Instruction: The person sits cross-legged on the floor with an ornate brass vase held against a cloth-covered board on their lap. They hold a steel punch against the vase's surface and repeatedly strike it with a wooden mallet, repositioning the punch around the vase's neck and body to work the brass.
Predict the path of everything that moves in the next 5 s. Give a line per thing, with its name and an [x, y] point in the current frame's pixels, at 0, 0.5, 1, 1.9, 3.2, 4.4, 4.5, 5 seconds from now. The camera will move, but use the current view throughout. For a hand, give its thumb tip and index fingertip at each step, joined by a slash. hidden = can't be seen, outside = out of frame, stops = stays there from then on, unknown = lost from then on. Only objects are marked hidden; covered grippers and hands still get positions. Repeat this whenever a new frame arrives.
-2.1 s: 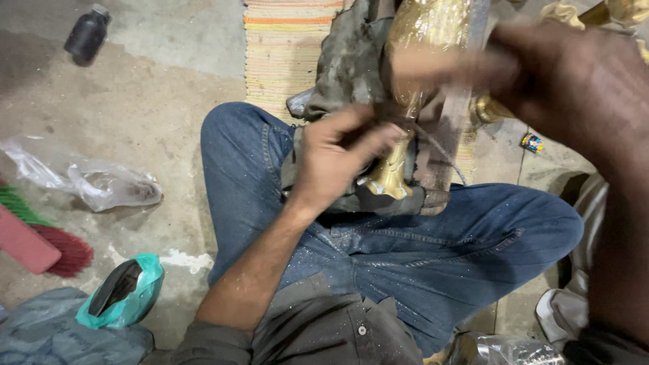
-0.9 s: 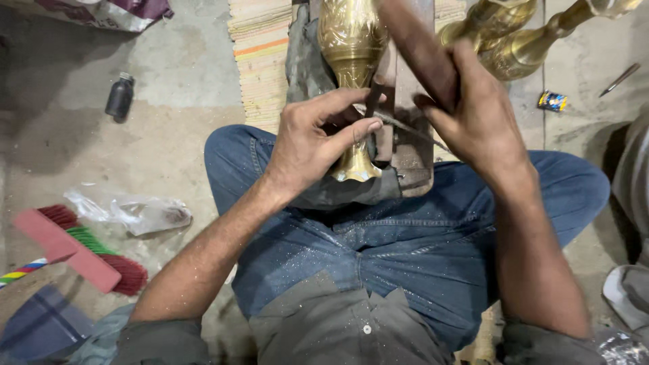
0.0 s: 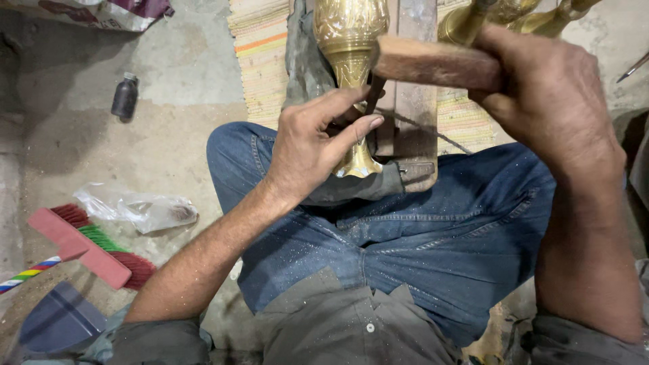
wooden mallet: [446, 66] [458, 52] [485, 41] [513, 41] [442, 74] [458, 66] [506, 53] [445, 77]
right hand: [474, 92]/[482, 56] [472, 81]/[480, 58] [460, 87]/[478, 53] [467, 68]/[489, 56] [477, 109]/[483, 76] [481, 90]/[492, 63] [466, 91]/[488, 66] [470, 105]/[482, 79]

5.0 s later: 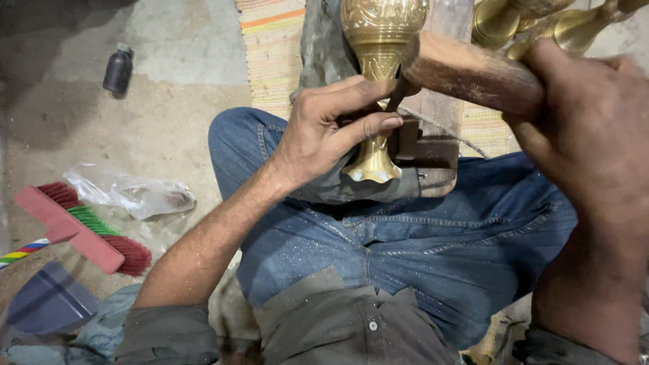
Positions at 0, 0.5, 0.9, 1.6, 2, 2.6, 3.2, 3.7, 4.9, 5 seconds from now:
wooden mallet: [479, 76] [483, 74] [481, 79] [490, 70] [510, 33] [511, 50] [577, 44] [500, 64] [580, 60] [491, 72]
right hand: [501, 109]/[520, 82] [506, 101]/[526, 75] [517, 108]/[535, 72] [495, 99]/[523, 76] [523, 76]/[547, 65] [533, 82]/[564, 76] [525, 74]/[560, 78] [536, 80]/[554, 66] [534, 79]/[538, 62] [526, 86]/[534, 54]

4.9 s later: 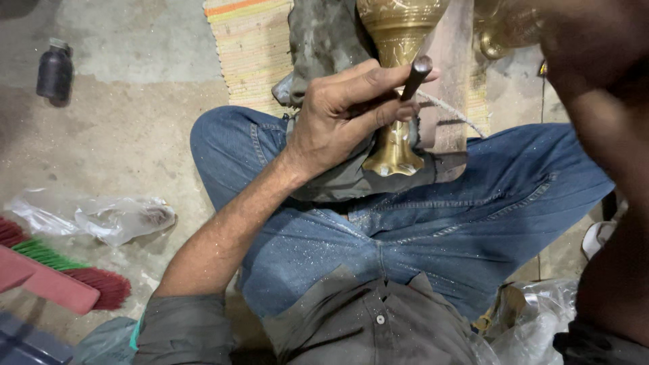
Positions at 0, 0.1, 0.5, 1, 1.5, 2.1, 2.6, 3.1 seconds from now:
steel punch: [413, 83] [410, 86] [371, 62] [353, 54] [427, 55] stops
wooden mallet: [588, 41] [500, 55] outside outside outside [488, 31] [519, 26] [529, 25]
ornate brass vase: [400, 43] [400, 43] [400, 43] [400, 28] [391, 27] stops
left hand: [399, 105]/[413, 68] [403, 111]/[415, 81] [376, 84]/[382, 50] [367, 84]/[364, 45] [421, 94]/[420, 49] [424, 86]/[422, 39] [424, 93]/[423, 50] [420, 96]/[418, 53]
right hand: [542, 60]/[546, 44] [536, 68]/[545, 36] [464, 16]/outside outside [465, 49]/[511, 4] [511, 72]/[540, 37] [506, 61]/[526, 48] [512, 68]/[526, 47]

